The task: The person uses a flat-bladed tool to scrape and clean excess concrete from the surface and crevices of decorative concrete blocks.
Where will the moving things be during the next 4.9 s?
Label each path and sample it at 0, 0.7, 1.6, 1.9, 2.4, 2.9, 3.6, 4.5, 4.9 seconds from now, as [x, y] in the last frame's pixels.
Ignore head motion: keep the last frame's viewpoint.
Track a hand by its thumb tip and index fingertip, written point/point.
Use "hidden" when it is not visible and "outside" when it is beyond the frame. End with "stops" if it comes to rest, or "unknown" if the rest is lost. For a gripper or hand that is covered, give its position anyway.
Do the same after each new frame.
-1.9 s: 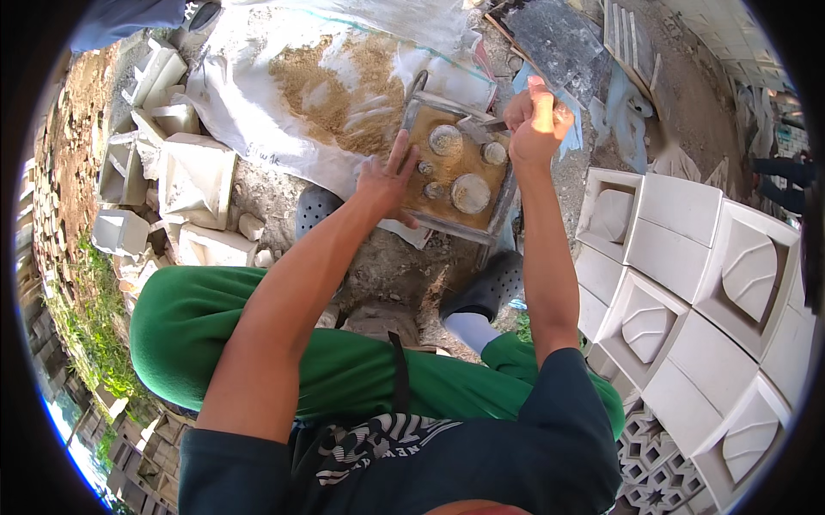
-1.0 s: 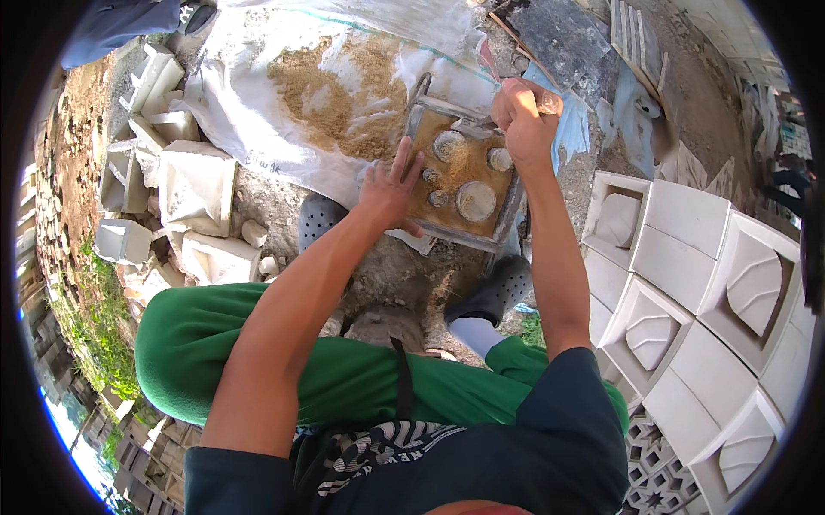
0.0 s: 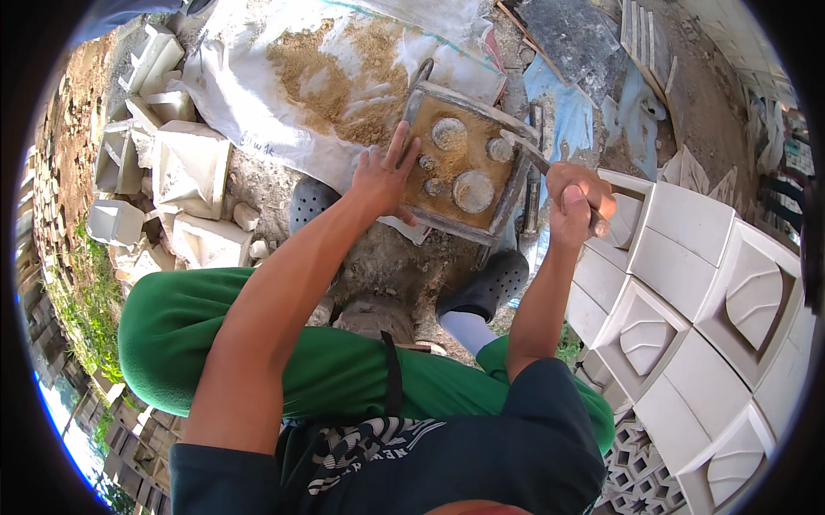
flat-bladed metal tamping tool: [541, 165] [524, 163] [489, 146] [474, 143] [468, 139] [503, 135] [502, 173] [503, 166] [513, 189]
right hand: [568, 190]/[570, 205] [520, 198]/[530, 209] [474, 183]/[494, 193] [462, 182]/[483, 193] [461, 162]/[483, 176] [556, 100]/[541, 126] [551, 148]/[547, 183] [529, 142]/[537, 175] [534, 180]/[536, 205]

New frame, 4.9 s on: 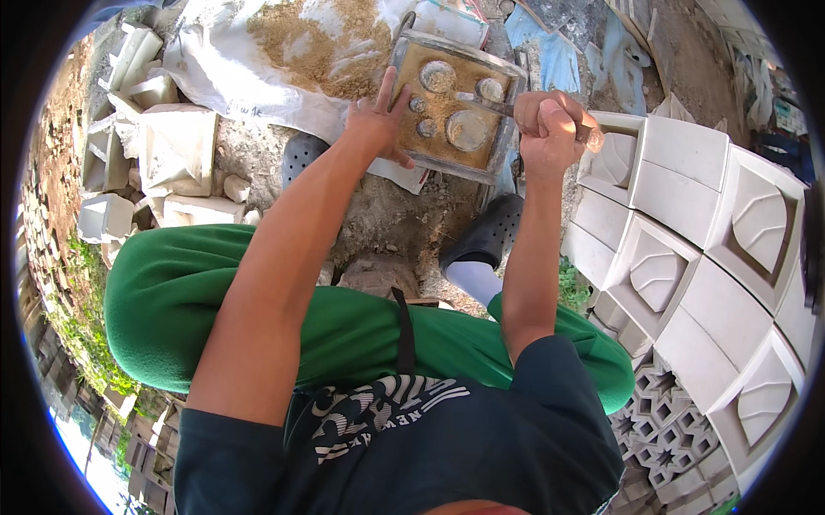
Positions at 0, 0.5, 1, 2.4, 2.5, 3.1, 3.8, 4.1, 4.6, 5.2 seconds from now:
flat-bladed metal tamping tool: [507, 109] [482, 104] [483, 94] [483, 75] [477, 90] [467, 97] [477, 98] [483, 103] [489, 107] [525, 127]
right hand: [527, 98]/[532, 124] [508, 90]/[512, 112] [528, 44]/[533, 86] [507, 20]/[514, 54] [504, 34]/[512, 65] [498, 47]/[507, 82] [522, 66]/[521, 102] [532, 78]/[530, 110] [553, 101]/[548, 129] [585, 123]/[573, 147]

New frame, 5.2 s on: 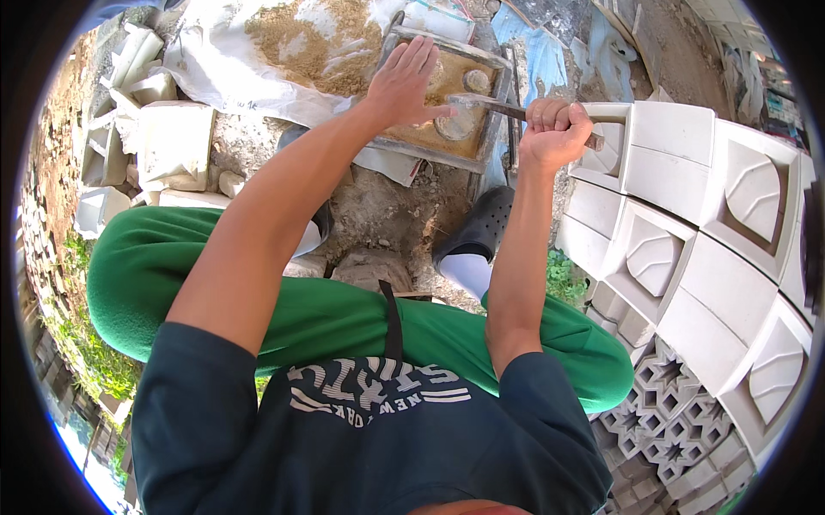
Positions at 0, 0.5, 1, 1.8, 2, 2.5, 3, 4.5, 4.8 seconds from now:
flat-bladed metal tamping tool: [513, 111] [514, 98] [476, 80] [456, 88] [447, 103] [466, 103] [440, 78] [441, 79] [447, 80]
left hand: [448, 111]/[425, 48] [424, 129]/[407, 71] [420, 133]/[401, 74] unknown
right hand: [571, 104]/[561, 129] [555, 83]/[550, 115] [503, 53]/[500, 79] [480, 59]/[492, 86] [463, 80]/[476, 107] [509, 65]/[499, 100] [465, 39]/[469, 69] [455, 64]/[462, 86] [461, 84]/[459, 95]

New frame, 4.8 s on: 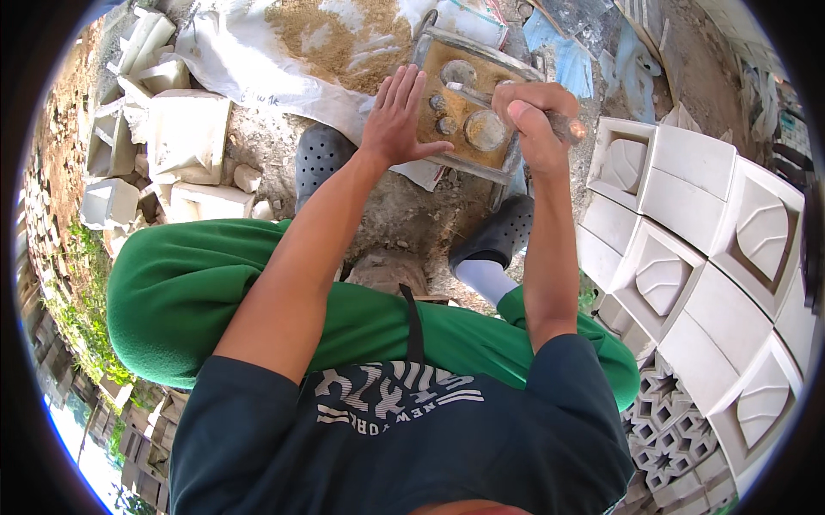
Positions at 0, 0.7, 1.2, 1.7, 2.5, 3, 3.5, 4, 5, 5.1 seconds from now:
flat-bladed metal tamping tool: [487, 98] [482, 103] [496, 93] [500, 93] [475, 115] [472, 119] [471, 108] [467, 112] [471, 99] [473, 91]
right hand: [502, 104]/[498, 113] [503, 92]/[492, 99] [511, 90]/[511, 101] [522, 58]/[529, 89] [501, 98]/[497, 119] [492, 112]/[488, 129] [488, 77]/[491, 108] [503, 81]/[504, 111] [512, 55]/[509, 94] [532, 41]/[523, 87]

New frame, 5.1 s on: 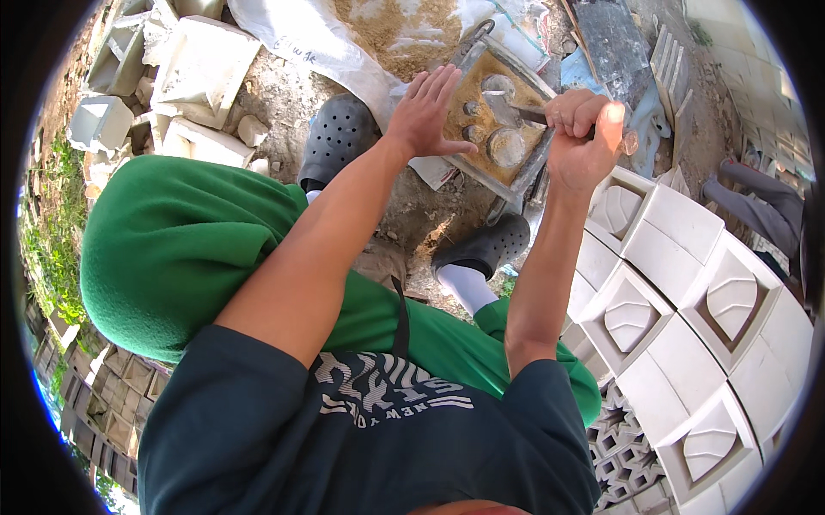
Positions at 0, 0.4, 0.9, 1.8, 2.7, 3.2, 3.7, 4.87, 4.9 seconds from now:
flat-bladed metal tamping tool: [535, 116] [532, 87] [511, 69] [514, 78] [523, 88] [517, 82] [512, 81] [528, 82] [530, 83]
right hand: [604, 94]/[578, 128] [607, 51]/[573, 100] [575, 26]/[543, 62] [559, 35]/[555, 76] [568, 68]/[564, 108] [562, 50]/[550, 77] [551, 40]/[549, 77] [553, 41]/[558, 76] [563, 43]/[566, 78]

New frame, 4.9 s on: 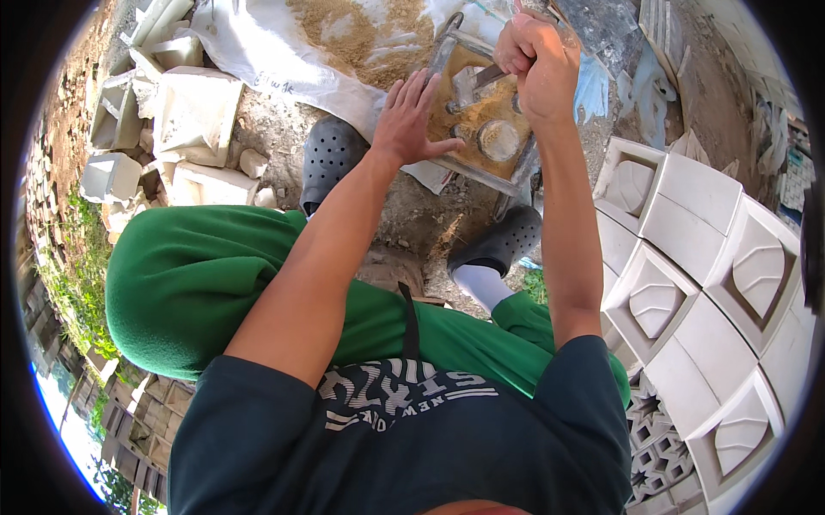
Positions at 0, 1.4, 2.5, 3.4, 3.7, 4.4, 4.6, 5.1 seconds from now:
flat-bladed metal tamping tool: [491, 73] [512, 114] [513, 149] [509, 138] [501, 134] [497, 120] [502, 121] [491, 127]
left hand: [460, 144]/[435, 75] [458, 145]/[438, 75] [451, 116]/[438, 73] [434, 108]/[428, 72] [420, 95]/[402, 72] [426, 95]/[417, 75] stops
right hand: [516, 22]/[530, 60] [538, 72]/[538, 109] [572, 129]/[551, 155] [557, 109]/[543, 141] [572, 100]/[548, 136] [543, 90]/[550, 127] [547, 95]/[554, 129] [528, 108]/[532, 138]

